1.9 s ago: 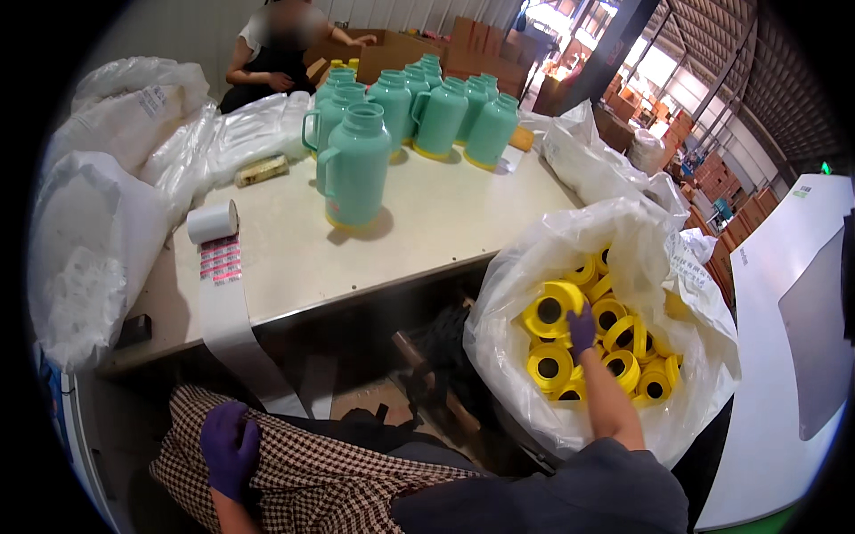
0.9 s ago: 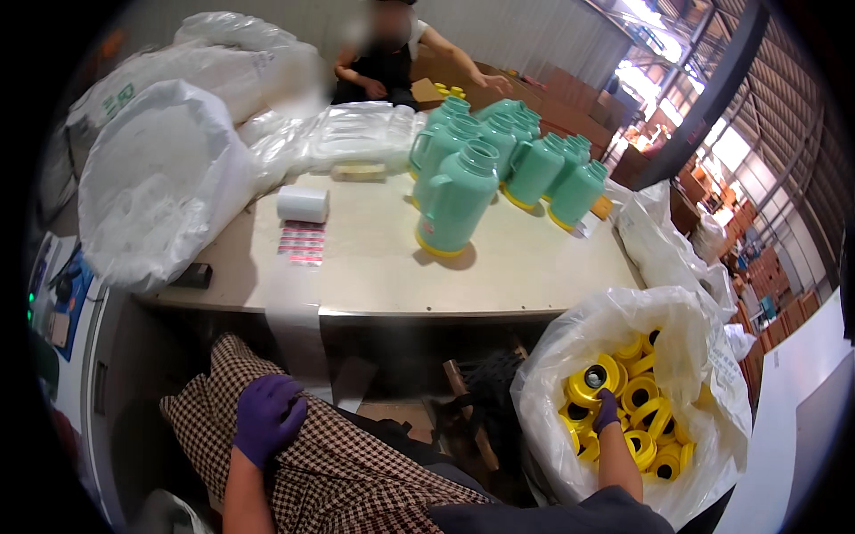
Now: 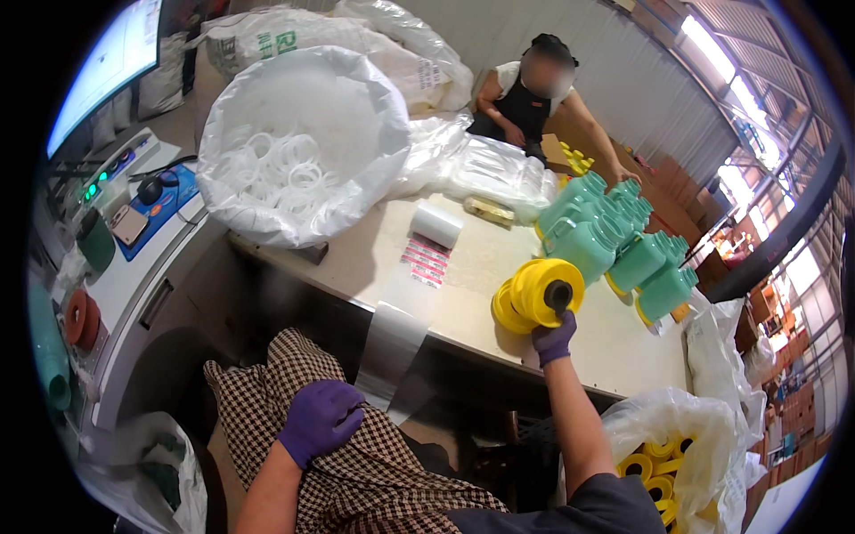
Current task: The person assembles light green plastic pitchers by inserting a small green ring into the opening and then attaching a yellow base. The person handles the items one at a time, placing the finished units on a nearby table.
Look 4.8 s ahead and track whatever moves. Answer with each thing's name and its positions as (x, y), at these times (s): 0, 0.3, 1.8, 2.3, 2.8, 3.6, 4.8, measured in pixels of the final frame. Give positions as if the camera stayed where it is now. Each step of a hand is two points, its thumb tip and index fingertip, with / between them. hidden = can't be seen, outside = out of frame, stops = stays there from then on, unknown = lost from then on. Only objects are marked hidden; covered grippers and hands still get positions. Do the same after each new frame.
light green plastic pitcher: hidden hidden hidden hidden hidden (189, 501) (202, 518)
yellow round pitcher base: (550, 291) (523, 266) (469, 315) stops
yellow round pitcher base: (524, 299) hidden (507, 258) stops
yellow round pitcher base: (509, 310) hidden (498, 271) stops
small green plastic sprue: hidden hidden hidden hidden hidden (241, 487) (273, 492)
left hand: (363, 413)/(359, 401) (353, 417)/(349, 404) outside/(173, 532) outside outside (264, 478)/(204, 475) (280, 491)/(240, 468)
right hand: (559, 308)/(552, 289) (527, 278)/(525, 272) unknown

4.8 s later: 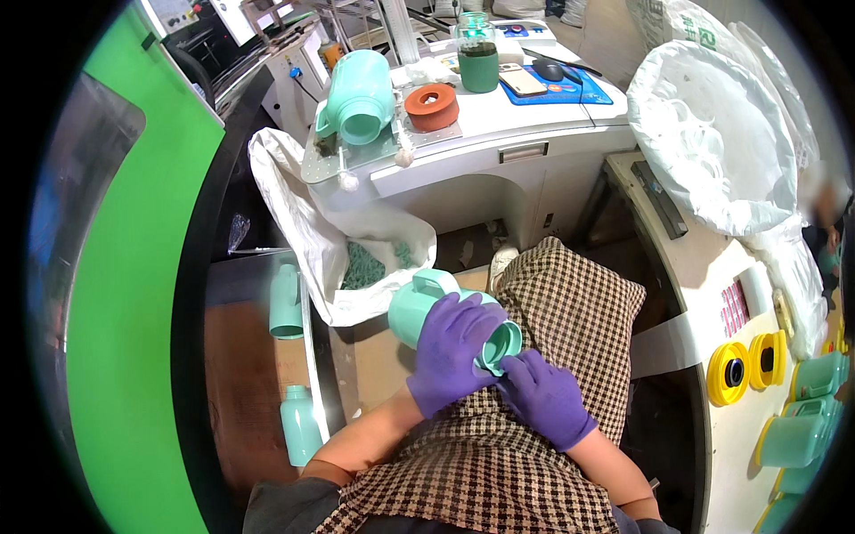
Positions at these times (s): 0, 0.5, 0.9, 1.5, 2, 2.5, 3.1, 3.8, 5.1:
light green plastic pitcher: (441, 320) (419, 354) (425, 344) (436, 322) (444, 305) (433, 300) (522, 274) (568, 346) (575, 332)
left hand: (509, 363)/(507, 319) (447, 369)/(426, 335) (444, 371)/(424, 362) (457, 355)/(436, 341) (489, 347)/(463, 275) (502, 349)/(498, 289) (512, 365)/(520, 343) (517, 422)/(537, 432) (535, 418)/(571, 440)
right hand: (504, 388)/(507, 366) (783, 414)/(794, 389) (489, 312)/(472, 275) (728, 166)/(729, 168) (490, 359)/(471, 340) (498, 356)/(486, 340) (662, 349)/(679, 327) (718, 322)/(724, 317) (618, 289)/(635, 284)

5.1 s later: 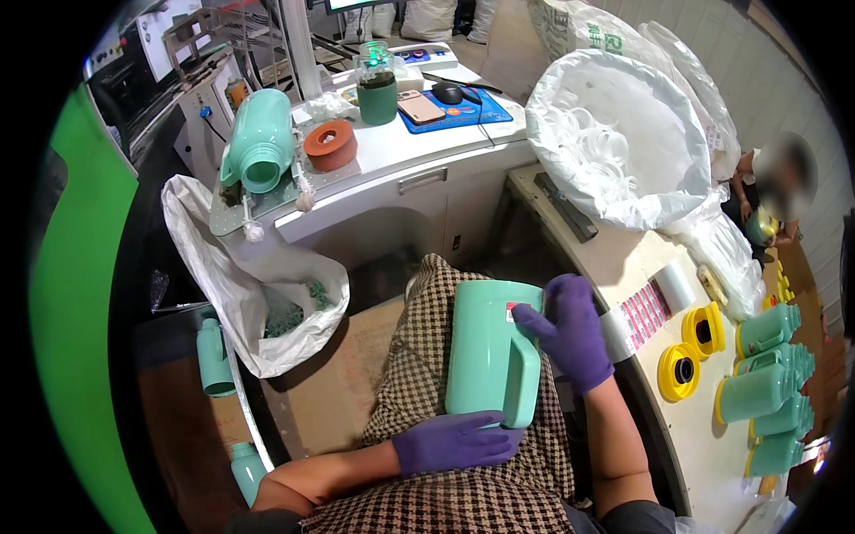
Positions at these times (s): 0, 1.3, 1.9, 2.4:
light green plastic pitcher: (494, 352) (252, 141) (271, 136) (271, 136)
light green plastic pitcher: (261, 139) (531, 397) (514, 420) (421, 381)
left hand: (476, 437)/(517, 451) (299, 181)/(267, 158) (399, 320)/(385, 234) (338, 336)/(342, 312)
right hand: (532, 303)/(549, 295) (647, 426)/(651, 382) (484, 421)/(501, 381) (698, 338)/(724, 325)

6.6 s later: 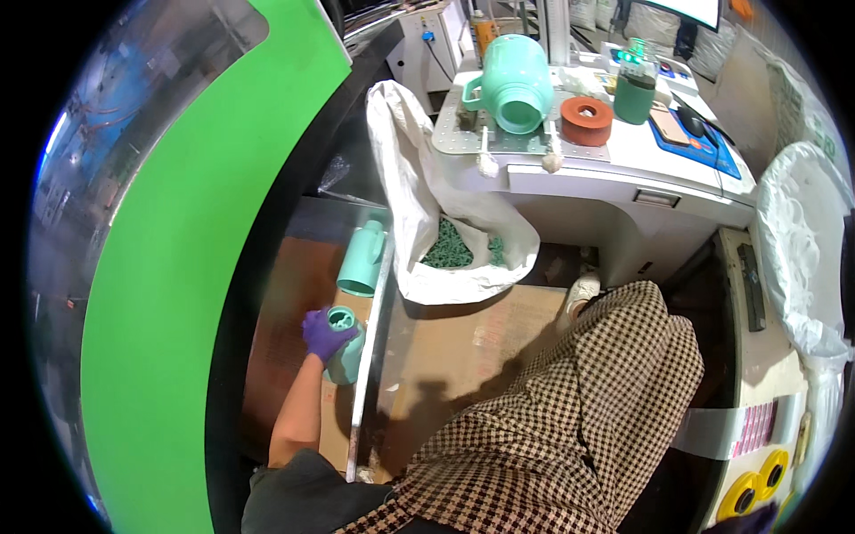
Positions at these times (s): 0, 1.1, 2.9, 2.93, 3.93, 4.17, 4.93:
light green plastic pitcher: (343, 346) (599, 349) (646, 398) (646, 398) (657, 393) (651, 359) (578, 344)
small red and white sticker: hidden hidden (730, 444) (731, 444) (680, 368) hidden hidden
left hand: (354, 331)/(332, 309) (607, 420)/(623, 390) (546, 446)/(570, 466) (548, 443)/(571, 464) (557, 463)/(584, 471) (548, 427)/(559, 403) (566, 374)/(565, 319)
right hand: (771, 505)/(772, 502) (568, 429)/(592, 407) (726, 450)/(730, 452) (726, 449)/(730, 452) (700, 367)/(726, 362) (783, 324)/(797, 315) (634, 381)/(639, 360)

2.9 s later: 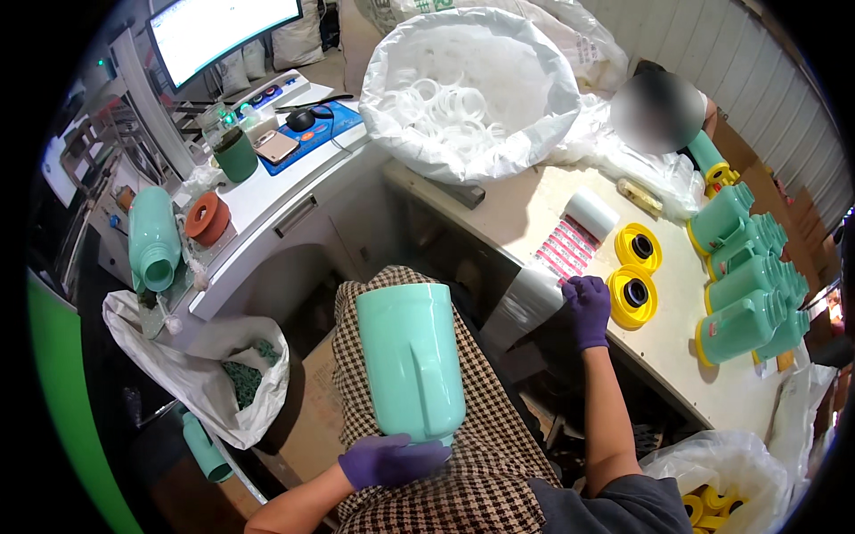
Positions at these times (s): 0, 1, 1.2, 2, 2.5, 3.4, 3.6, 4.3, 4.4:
light green plastic pitcher: (154, 236) (154, 236) (154, 236) (154, 236) (154, 236) (154, 236) (154, 236) (171, 306) (295, 328)
light green plastic pitcher: (410, 363) (387, 365) (324, 360) (249, 417) (240, 413) (219, 427) (182, 431) (101, 406) (106, 305)
white plastic ring: hidden hidden hidden (344, 365) (310, 405) hidden hidden hidden hidden
small red and white sticker: (562, 282) (400, 322) hidden hidden hidden hidden hidden hidden hidden
left hand: (408, 452)/(440, 446) (421, 461)/(445, 445) (367, 456)/(349, 438) (332, 415)/(278, 390) (342, 414)/(286, 377) (347, 417)/(291, 369) (249, 464)/(202, 450) (165, 462)/(141, 472) (174, 341)/(139, 342)
right hand: (564, 289)/(571, 286) (415, 303)/(436, 272) (461, 185)/(469, 162) (377, 369)/(364, 353) (335, 427)/(304, 416) (341, 429)/(309, 418) (276, 376)/(228, 371) (260, 338)/(240, 337) (425, 368)/(421, 354)

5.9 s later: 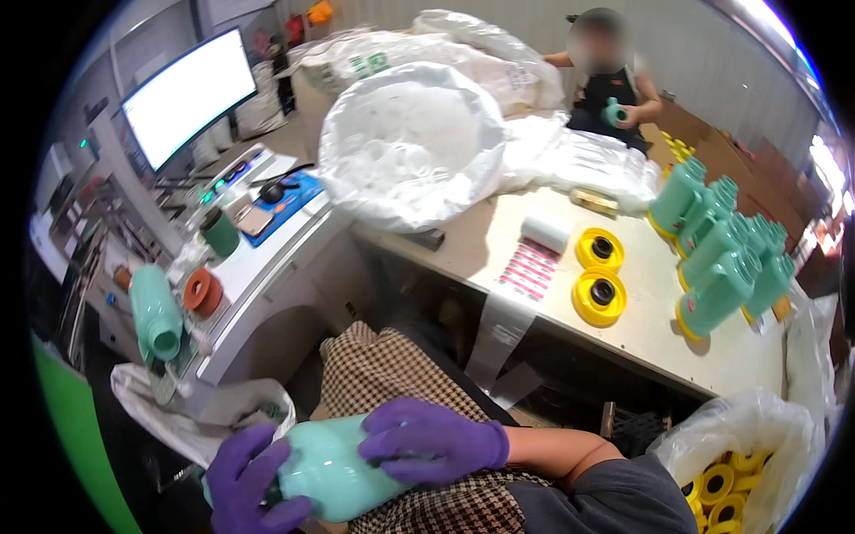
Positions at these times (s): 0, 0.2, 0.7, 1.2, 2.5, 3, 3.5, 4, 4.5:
light green plastic pitcher: (341, 467) (352, 455) (383, 405) (381, 405) (667, 305) (675, 287) (682, 270) stops
light green plastic pitcher: (223, 496) (223, 496) (223, 496) (223, 496) (223, 496) (223, 496) (229, 491) (211, 508) (330, 439)
yellow round pitcher base: (598, 296) (598, 296) (617, 309) (460, 344) (610, 342) (632, 320) (654, 297) stops
left hand: (311, 500)/(290, 442) (290, 498)/(260, 434) (287, 440)/(290, 414) (304, 439)/(317, 422) (442, 437)/(436, 391) (297, 504)/(295, 498) (254, 498)/(251, 497) outside/(205, 533) (304, 434)/(300, 426)
right hand: (399, 464)/(373, 442) (518, 359)/(516, 341) (638, 295)/(640, 285) (486, 369)/(475, 321) (627, 337)/(687, 327) unknown

